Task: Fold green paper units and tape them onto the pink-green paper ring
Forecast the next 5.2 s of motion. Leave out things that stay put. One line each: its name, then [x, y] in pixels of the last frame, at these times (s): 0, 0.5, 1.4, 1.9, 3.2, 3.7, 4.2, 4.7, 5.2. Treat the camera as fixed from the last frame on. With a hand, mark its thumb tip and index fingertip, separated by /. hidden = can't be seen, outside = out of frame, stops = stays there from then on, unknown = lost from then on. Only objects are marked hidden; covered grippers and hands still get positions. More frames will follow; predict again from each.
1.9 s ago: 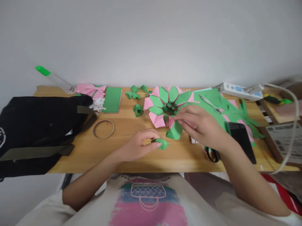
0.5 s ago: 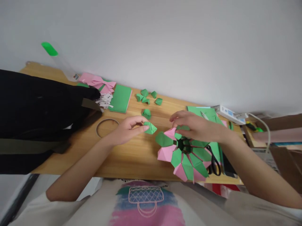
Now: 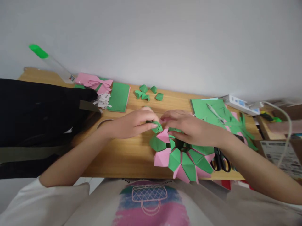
pink-green paper ring: [183, 151] [182, 150] [182, 149] [183, 148] [184, 145] [187, 144] [188, 145] [190, 144] [195, 146]
folded green paper unit: [157, 127] [156, 129] [158, 129] [159, 131] [160, 132] [163, 130] [163, 132] [163, 135] [168, 137]
left hand: [157, 126]/[156, 131] [157, 126]/[157, 131] [160, 126]/[158, 133] [161, 128]/[159, 136] [161, 128]/[156, 135] [164, 126]/[160, 133] [164, 128]/[159, 135] [164, 130]/[159, 138] [170, 133]/[167, 140]
right hand: [170, 132]/[163, 134] [170, 132]/[163, 135] [171, 132]/[163, 135] [171, 132]/[164, 135] [171, 128]/[169, 133] [174, 126]/[171, 130] [173, 127]/[171, 132] [173, 128]/[171, 134] [172, 138]/[176, 140]

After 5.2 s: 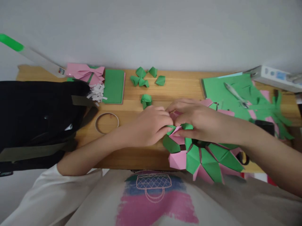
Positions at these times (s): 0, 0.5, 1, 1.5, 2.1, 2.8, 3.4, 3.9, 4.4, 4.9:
pink-green paper ring: [203, 143] [206, 146] [208, 149] [189, 138] [194, 130] [196, 122] [193, 117] [184, 113] stops
folded green paper unit: [171, 130] [174, 132] [169, 130] [150, 137] [171, 161] [180, 147] [182, 149] [187, 157] stops
thin tape roll: [107, 124] [107, 124] [107, 124] [107, 124] [107, 124] [107, 124] [107, 124] [107, 124] [119, 128] [169, 182]
left hand: [171, 127]/[168, 134] [174, 129]/[170, 137] [173, 136]/[169, 135] [160, 133]/[155, 139] [172, 167]/[163, 159] [182, 134]/[182, 132] [182, 130]/[179, 137] [148, 123]/[148, 118] [119, 142]/[121, 143] [153, 199]/[165, 197]
right hand: [173, 132]/[178, 136] [175, 134]/[181, 139] [178, 130]/[177, 133] [216, 133]/[203, 126] [212, 169]/[212, 155] [204, 144]/[192, 130] [190, 147]/[185, 126] [198, 140]/[190, 131] [189, 191]/[179, 188] [176, 180]/[168, 177]

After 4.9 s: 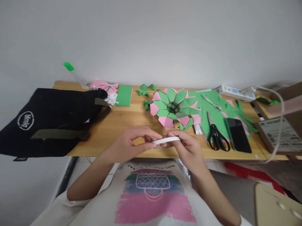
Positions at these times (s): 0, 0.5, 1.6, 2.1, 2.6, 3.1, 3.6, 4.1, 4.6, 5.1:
thin tape roll: [166, 142] [165, 150] [137, 116] [139, 106] [141, 105] [142, 113] [145, 115] [145, 113] [144, 103] [111, 116]
black-handled scissors: [216, 134] [216, 134] [225, 124] [197, 105] [182, 103] [184, 111] [187, 116] [189, 117] [194, 105] [220, 131]
small white tape piece: hidden hidden hidden hidden hidden hidden [151, 97] [151, 96] [148, 91] [162, 102]
left hand: [156, 143]/[164, 139] [156, 156]/[163, 154] [139, 111]/[135, 107] [140, 103]/[139, 96] [142, 102]/[147, 92] [146, 109]/[148, 101] [146, 112]/[151, 103] [146, 111]/[152, 99] [138, 107]/[136, 101] [123, 117]/[121, 116]
right hand: [170, 137]/[165, 137] [170, 145]/[164, 149] [226, 130]/[224, 135] [193, 127]/[195, 116] [184, 119]/[191, 115] [194, 118]/[205, 122] [198, 123]/[207, 125] [202, 124]/[207, 125] [203, 111]/[218, 114] [216, 137]/[226, 143]

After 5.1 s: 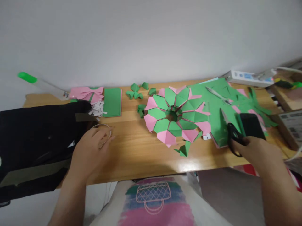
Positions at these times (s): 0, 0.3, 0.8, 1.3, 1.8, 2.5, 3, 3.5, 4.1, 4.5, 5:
pink-green paper ring: [176, 116] [176, 116] [176, 116] [176, 116] [176, 116] [172, 105] [179, 117] [176, 128] [173, 125] [172, 127] [170, 129]
folded green paper unit: [184, 149] [184, 149] [184, 149] [184, 149] [174, 131] [168, 131] [162, 137] [147, 127] [142, 120] [143, 120] [145, 124]
black-handled scissors: [232, 133] [230, 140] stops
small white tape piece: [158, 130] [172, 137] [195, 149] [218, 144] [203, 127] [182, 102] [187, 113] [174, 102] [138, 94] [143, 94] [152, 96]
left hand: [113, 137]/[111, 134] [144, 149]/[147, 142] [183, 186]/[197, 148] [178, 154]/[182, 153] [168, 136]/[169, 137] [166, 137]/[167, 137] [161, 136]/[157, 135] [149, 122]/[143, 117] [136, 114]/[141, 117] [137, 117]/[137, 116] [142, 124]/[141, 122]
right hand: [227, 140]/[242, 148] [233, 136]/[235, 139] [198, 152]/[196, 151] [212, 159]/[217, 147] [209, 144]/[231, 133] [194, 119]/[183, 105] [190, 136]/[186, 116] [181, 127]/[174, 109] [149, 111]/[141, 99] [155, 113]/[144, 98] [164, 121]/[152, 101]

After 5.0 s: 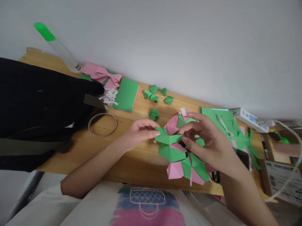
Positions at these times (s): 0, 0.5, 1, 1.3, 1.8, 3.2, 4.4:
pink-green paper ring: [184, 148] [180, 147] [191, 129] stops
folded green paper unit: [163, 136] [170, 183] [200, 173] [197, 164] [195, 160] [200, 165] [195, 164]
small white tape piece: [183, 112] [151, 150] [237, 166] [226, 167] [228, 165] [223, 164] [220, 159]
left hand: [163, 136]/[160, 132] [175, 193]/[167, 183] [207, 190]/[191, 170] [201, 178]/[186, 160] [194, 171]/[181, 153] [193, 170]/[187, 164] [191, 175]/[188, 165]
right hand: [184, 140]/[183, 118] [174, 167]/[151, 159] [213, 181]/[234, 170] [192, 174]/[229, 174] [191, 174]/[234, 172] [191, 175]/[229, 168] [191, 173]/[225, 163]

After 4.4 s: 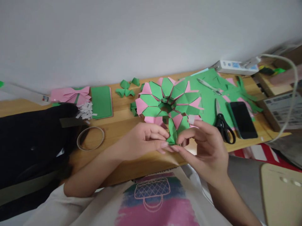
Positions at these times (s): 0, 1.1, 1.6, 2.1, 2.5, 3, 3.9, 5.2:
folded green paper unit: [172, 136] [171, 137] [172, 137] [173, 136] [172, 136] [169, 134] [170, 134] [171, 129]
small white tape piece: [191, 120] [174, 115] [176, 149] [171, 143] [167, 140] [163, 136] [167, 140] [164, 133]
left hand: [172, 147]/[169, 139] [168, 150]/[169, 142] [169, 145]/[167, 140] [169, 147]/[171, 142] [166, 138]/[168, 143] [169, 143]/[164, 134] [168, 138]/[169, 141] [164, 139]/[166, 141]
right hand: [175, 145]/[191, 121] [172, 141]/[174, 120] [179, 151]/[178, 155] [174, 145]/[174, 158] [169, 143]/[175, 161] [166, 147]/[165, 148] [170, 147]/[171, 145] [169, 140]/[170, 142]

